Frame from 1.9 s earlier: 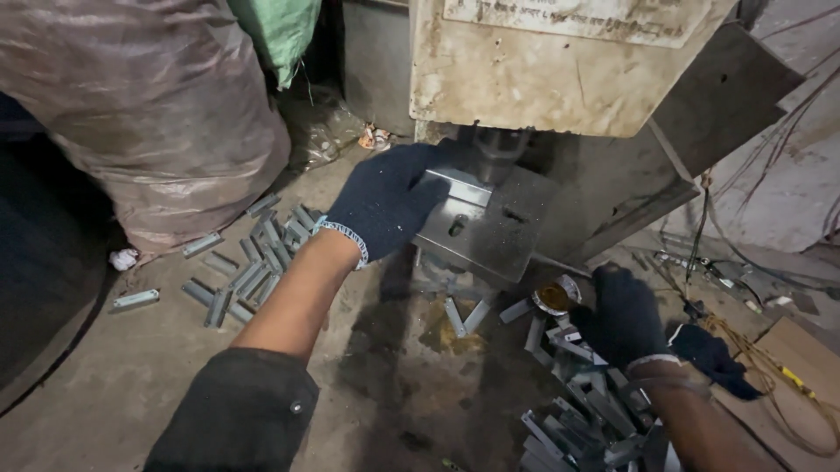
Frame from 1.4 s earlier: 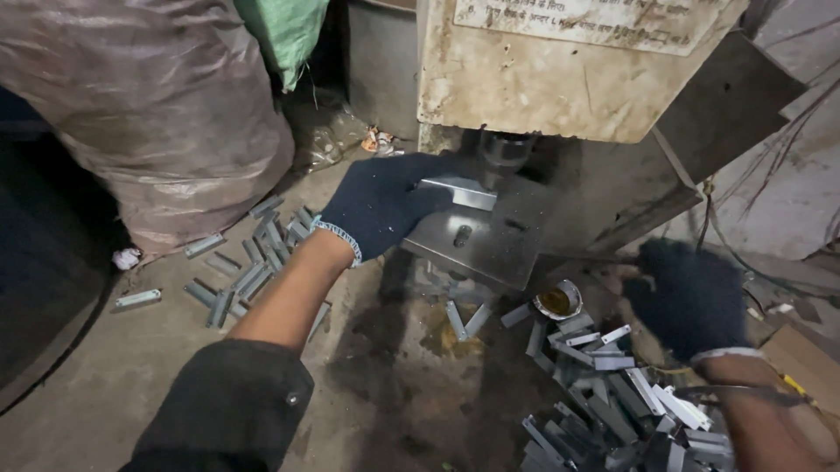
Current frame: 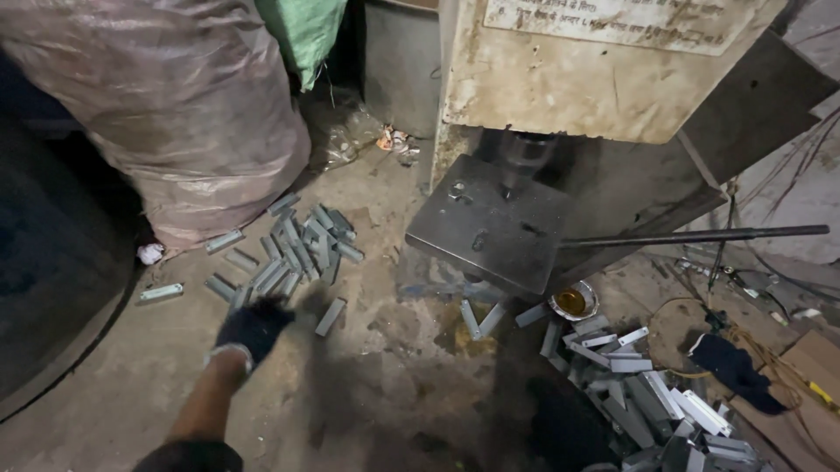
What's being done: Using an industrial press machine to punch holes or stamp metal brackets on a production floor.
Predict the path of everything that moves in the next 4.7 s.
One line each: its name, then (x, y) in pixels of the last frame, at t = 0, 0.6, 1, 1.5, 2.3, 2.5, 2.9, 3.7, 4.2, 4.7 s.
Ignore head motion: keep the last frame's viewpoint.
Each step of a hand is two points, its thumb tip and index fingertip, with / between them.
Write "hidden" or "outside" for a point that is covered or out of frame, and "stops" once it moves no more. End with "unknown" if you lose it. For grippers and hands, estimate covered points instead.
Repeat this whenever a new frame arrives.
metal channel bracket: hidden (513, 311) (471, 223) (478, 212) (475, 197) (478, 195) (477, 194) (479, 210) (476, 228) (472, 214)
long steel press lever: (696, 236) (696, 236) (696, 236) (669, 264) (644, 276) (633, 285) (616, 299) (697, 245) (695, 245) (682, 252)
left hand: (298, 303)/(290, 288) (483, 350)/(492, 317) (453, 236)/(457, 208) (465, 223)/(459, 196) (462, 197)/(452, 165) (464, 192)/(453, 161) (463, 191)/(451, 162) (463, 217)/(453, 194) (455, 212)/(441, 196) (454, 218)/(436, 202)

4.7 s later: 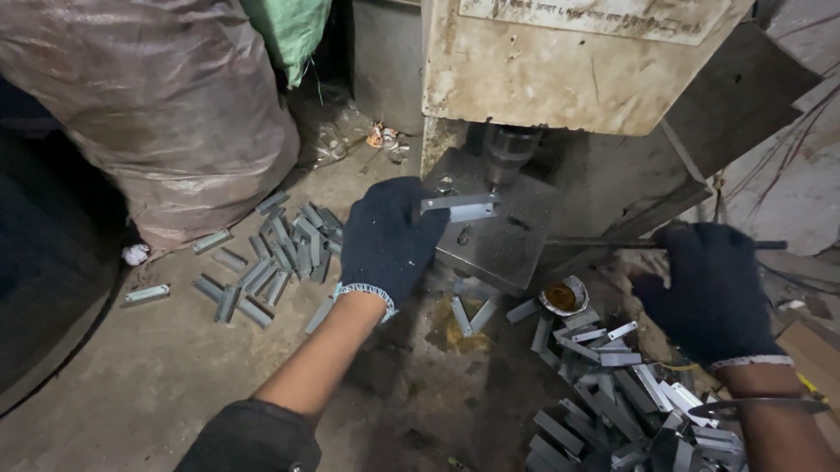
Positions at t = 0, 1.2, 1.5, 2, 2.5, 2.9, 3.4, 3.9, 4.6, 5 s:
metal channel bracket: (459, 207) (464, 186) (465, 202) (461, 193) (447, 198) (452, 201) (470, 199) (473, 192) stops
long steel press lever: (665, 244) (602, 281) (671, 239) (660, 249) (678, 235) (676, 230) (658, 245) (636, 263) (604, 278) (622, 272)
left hand: (441, 211)/(424, 195) (442, 184)/(434, 164) (449, 206)/(440, 190) (444, 189)/(431, 179) (422, 195)/(421, 178) (442, 198)/(434, 186) (482, 199)/(463, 191) (471, 193)/(470, 159) (458, 181)/(452, 155) (451, 187)/(451, 158)
right hand: (634, 279)/(660, 243) (581, 318)/(598, 286) (645, 268)/(663, 244) (626, 275)/(653, 256) (646, 274)/(667, 233) (643, 255)/(686, 229) (631, 285)/(659, 246) (611, 310)/(642, 264) (576, 329)/(607, 275) (608, 306)/(619, 282)

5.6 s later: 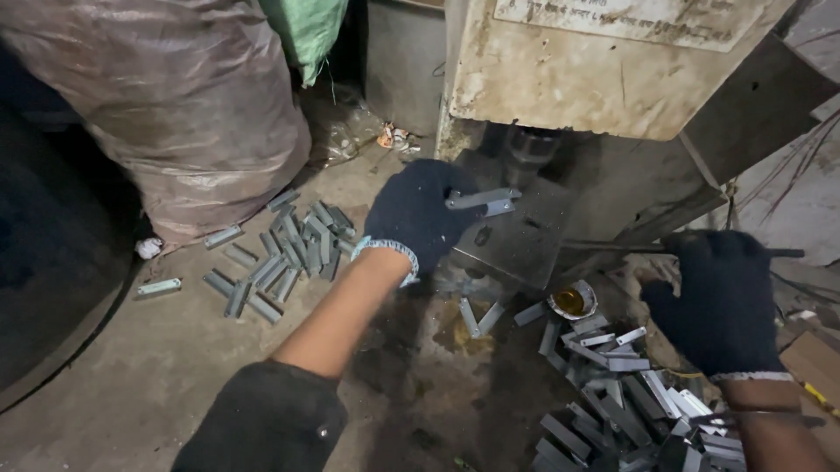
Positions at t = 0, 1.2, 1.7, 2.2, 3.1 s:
long steel press lever: (682, 249) (684, 249) (685, 247) (689, 238) (668, 259)
left hand: (479, 207)/(466, 188) (486, 222)/(476, 195) (479, 208)/(473, 208) (477, 192)/(467, 195) (464, 197)/(471, 189)
right hand: (646, 283)/(671, 247) (649, 285)/(675, 245) (649, 284)/(676, 243) (673, 276)/(701, 239) (663, 278)/(688, 270)

